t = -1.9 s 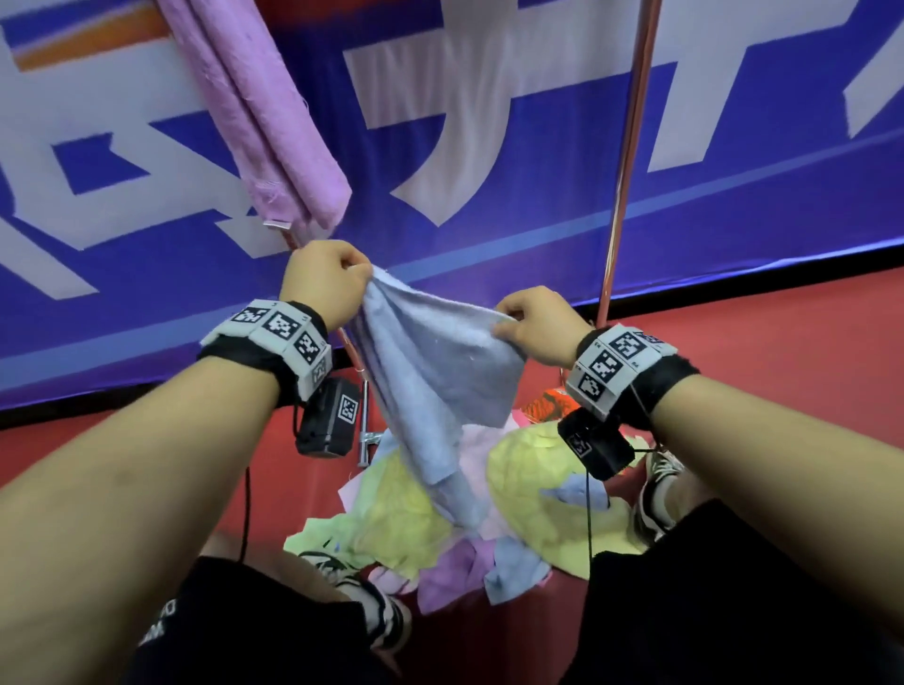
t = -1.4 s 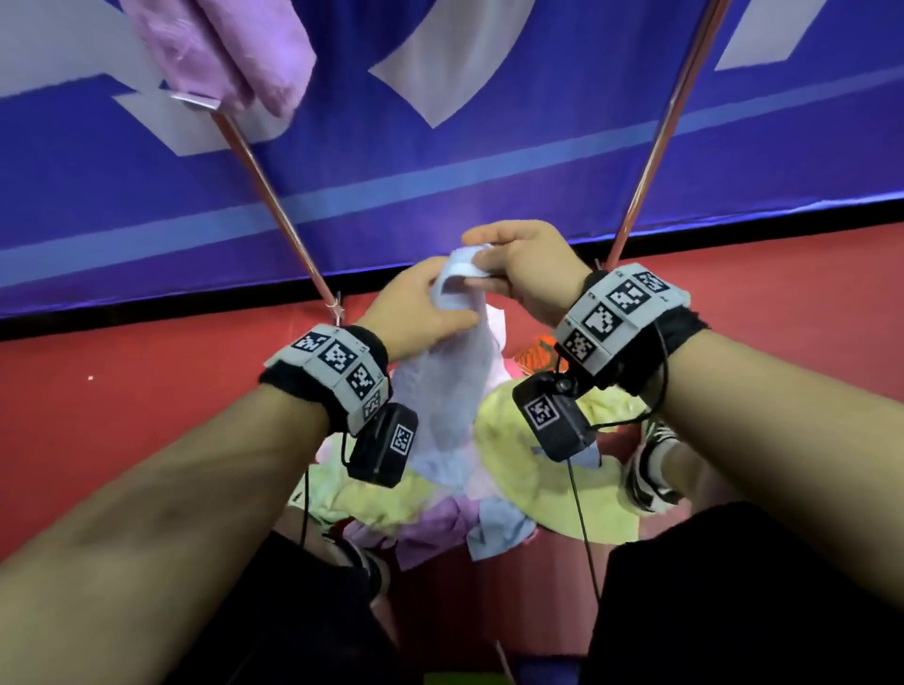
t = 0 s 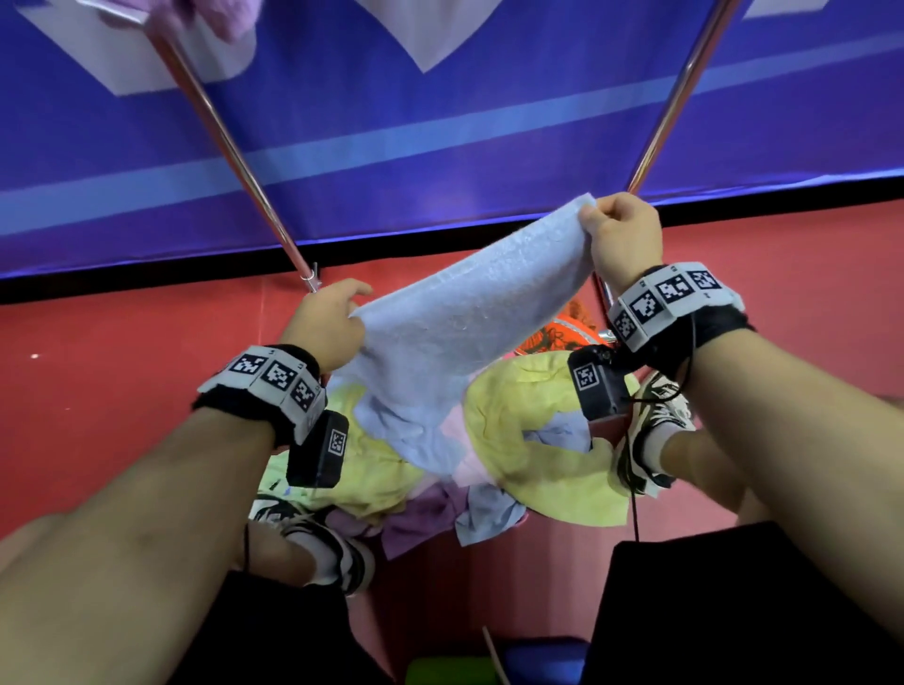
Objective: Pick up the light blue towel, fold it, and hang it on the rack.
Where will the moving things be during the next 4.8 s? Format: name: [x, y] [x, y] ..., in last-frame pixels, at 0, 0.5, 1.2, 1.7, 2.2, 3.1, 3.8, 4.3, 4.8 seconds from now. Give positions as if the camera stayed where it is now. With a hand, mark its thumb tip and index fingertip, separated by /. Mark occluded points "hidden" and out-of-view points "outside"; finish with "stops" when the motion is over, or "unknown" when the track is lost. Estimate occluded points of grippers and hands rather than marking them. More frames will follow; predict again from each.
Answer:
light blue towel: [452, 322] [440, 342] [450, 349] [452, 283] [440, 311] [444, 321] [440, 317] [431, 306] [416, 294]
left hand: [349, 317]/[372, 289] [406, 298]/[424, 280] [438, 309]/[444, 270] [401, 263]/[411, 264] [420, 265]/[433, 253] [437, 274]/[457, 259] [422, 265]/[445, 258] [402, 249]/[428, 230] [330, 231]/[357, 207]
right hand: [584, 207]/[587, 218] [506, 274]/[515, 273] [468, 283]/[474, 284] [509, 216]/[508, 213] [455, 259]/[464, 257] [453, 270]/[450, 269] [470, 283]/[455, 218] [459, 304]/[440, 254] [481, 290]/[443, 258]

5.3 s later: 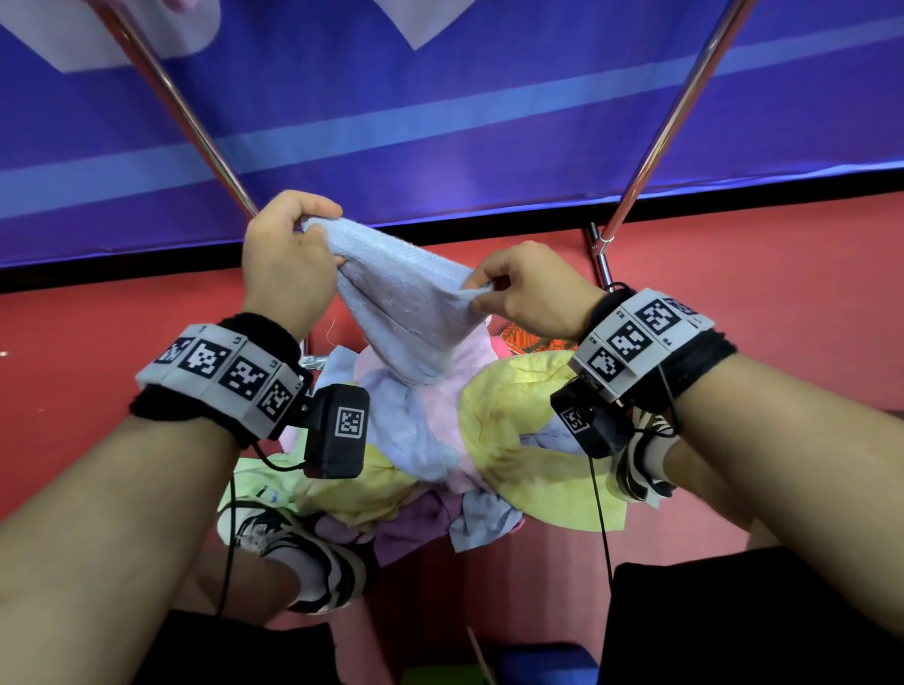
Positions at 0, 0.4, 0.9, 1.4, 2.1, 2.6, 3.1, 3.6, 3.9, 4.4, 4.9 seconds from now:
light blue towel: [407, 308] [425, 299] [459, 304] [414, 229] hidden [375, 442] [500, 434] [525, 666] outside outside outside
left hand: [312, 234]/[342, 212] [327, 236]/[367, 226] [405, 251]/[404, 235] unknown
right hand: [475, 304]/[464, 299] [501, 235]/[508, 242] [551, 211]/[557, 220] unknown

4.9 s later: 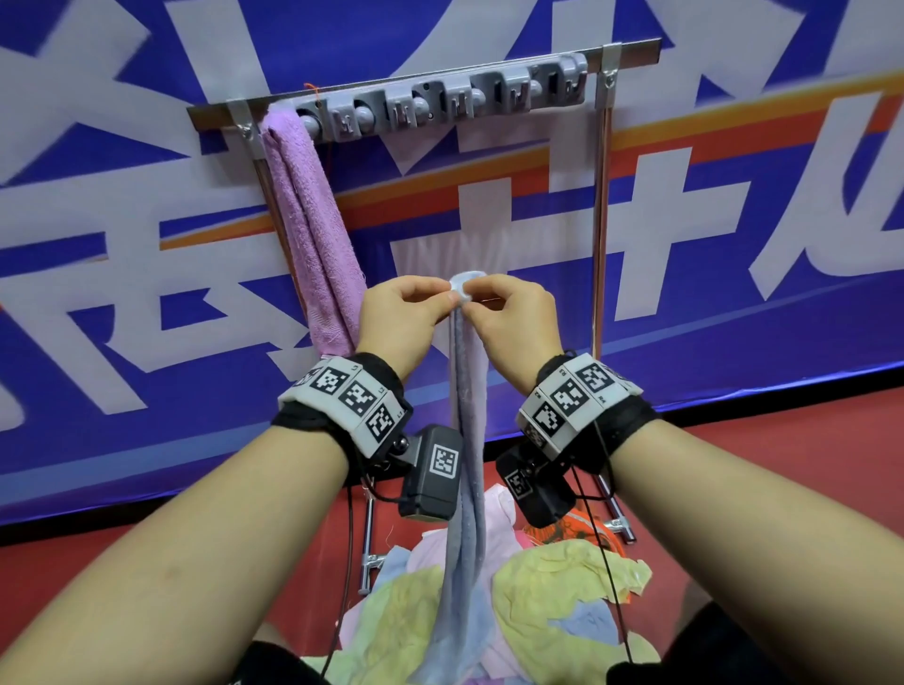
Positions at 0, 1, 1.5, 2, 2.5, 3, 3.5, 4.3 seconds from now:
light blue towel: [469, 466] [456, 449] [446, 409] [424, 383] [409, 365] [412, 353] [426, 352] [417, 380]
left hand: [457, 293]/[452, 283] [419, 288]/[424, 253] [377, 221]/[389, 173] [360, 178]/[370, 132] [367, 209]/[345, 162] [396, 241]/[372, 157] [400, 241]/[414, 198] [406, 238]/[357, 196]
right hand: [469, 301]/[458, 288] [469, 294]/[497, 233] [445, 194]/[466, 160] [447, 192]/[438, 170] [429, 210]/[393, 192] [441, 199]/[421, 152] [447, 214]/[421, 151] [441, 250]/[404, 210]

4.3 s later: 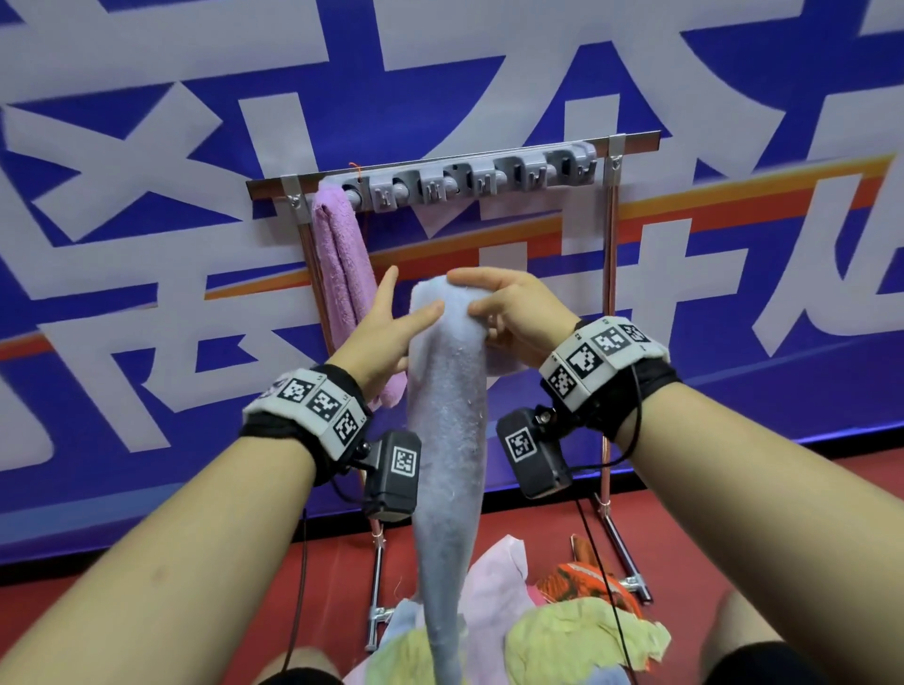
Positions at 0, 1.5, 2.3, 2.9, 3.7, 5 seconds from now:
light blue towel: [449, 431] [423, 410] [446, 406] [429, 403] [470, 401] [463, 342]
left hand: [444, 305]/[399, 266] [396, 311]/[401, 279] [421, 317]/[441, 275] [423, 301]/[438, 269] [449, 313]/[461, 274] [446, 271]/[446, 285]
right hand: [474, 316]/[443, 281] [436, 360]/[402, 349] [478, 289]/[467, 250] [456, 301]/[449, 284] [497, 302]/[475, 295] [501, 229]/[482, 260]

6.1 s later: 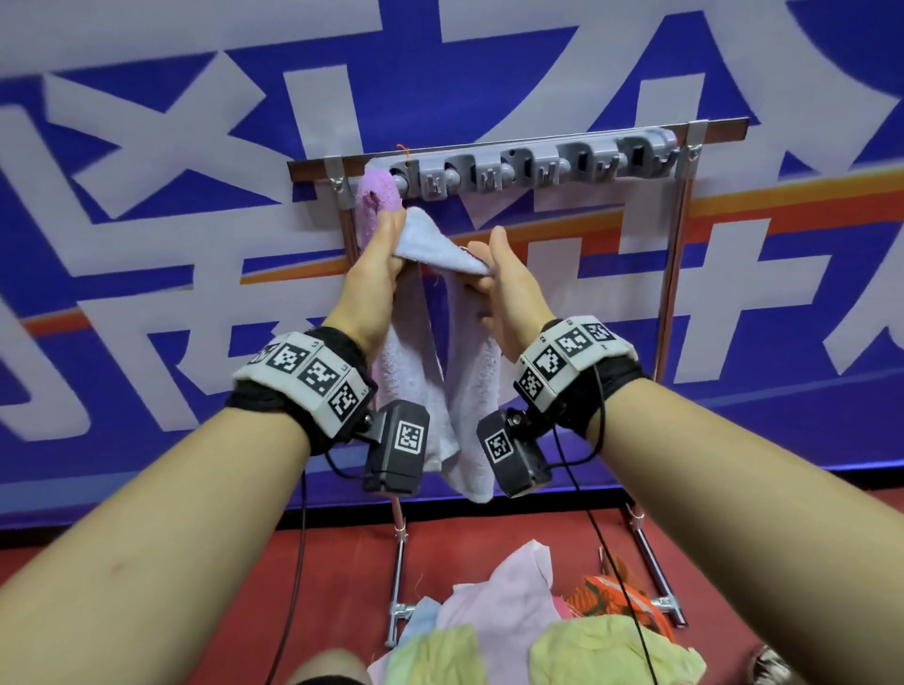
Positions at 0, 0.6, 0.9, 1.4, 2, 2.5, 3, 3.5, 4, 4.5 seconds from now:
light blue towel: [445, 339] [367, 153] [364, 157] [375, 171] [415, 247] [417, 265] stops
left hand: [392, 217]/[439, 230] [286, 111]/[323, 124] [301, 122]/[328, 131] [331, 154]/[353, 161] [339, 180]/[367, 200] [354, 185]/[370, 218] [344, 230]/[330, 227] [351, 251]/[337, 246] [365, 285]/[364, 291] [420, 301]/[403, 278]
right hand: [489, 229]/[448, 254] [406, 123]/[383, 144] [396, 130]/[378, 149] [404, 160]/[384, 173] [400, 172]/[386, 206] [426, 203]/[427, 233] [435, 218]/[433, 228] [431, 243]/[421, 261] [425, 280]/[426, 298] [487, 310]/[488, 295]

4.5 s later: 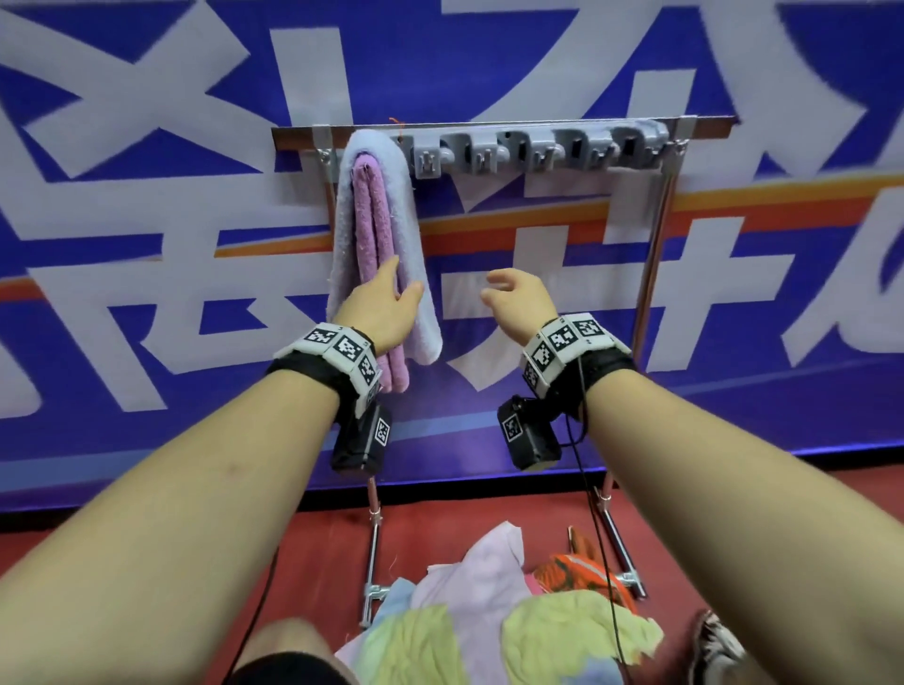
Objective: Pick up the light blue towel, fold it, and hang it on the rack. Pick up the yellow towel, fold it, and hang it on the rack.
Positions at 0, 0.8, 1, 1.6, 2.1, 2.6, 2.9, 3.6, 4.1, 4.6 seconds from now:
yellow towel: [572, 636] [572, 636] [572, 636] [572, 636] [537, 563] [558, 542] [553, 526] [594, 569] [557, 582] [523, 521]
left hand: [416, 280]/[397, 255] [505, 470]/[490, 446] [504, 521]/[490, 500] [492, 601]/[480, 582] [480, 606]/[471, 588] [512, 560]/[505, 540] [550, 511]/[540, 470] [511, 418]/[521, 391] [452, 426]/[466, 416] [515, 487]/[502, 468]
right hand: [483, 292]/[483, 277] [557, 476]/[553, 469] [554, 525]/[551, 521] [529, 655]/[528, 652] [544, 655]/[537, 652] [559, 567]/[546, 562] [548, 465]/[539, 461] [568, 407]/[563, 397] [516, 524]/[530, 520] [505, 488]/[512, 488]

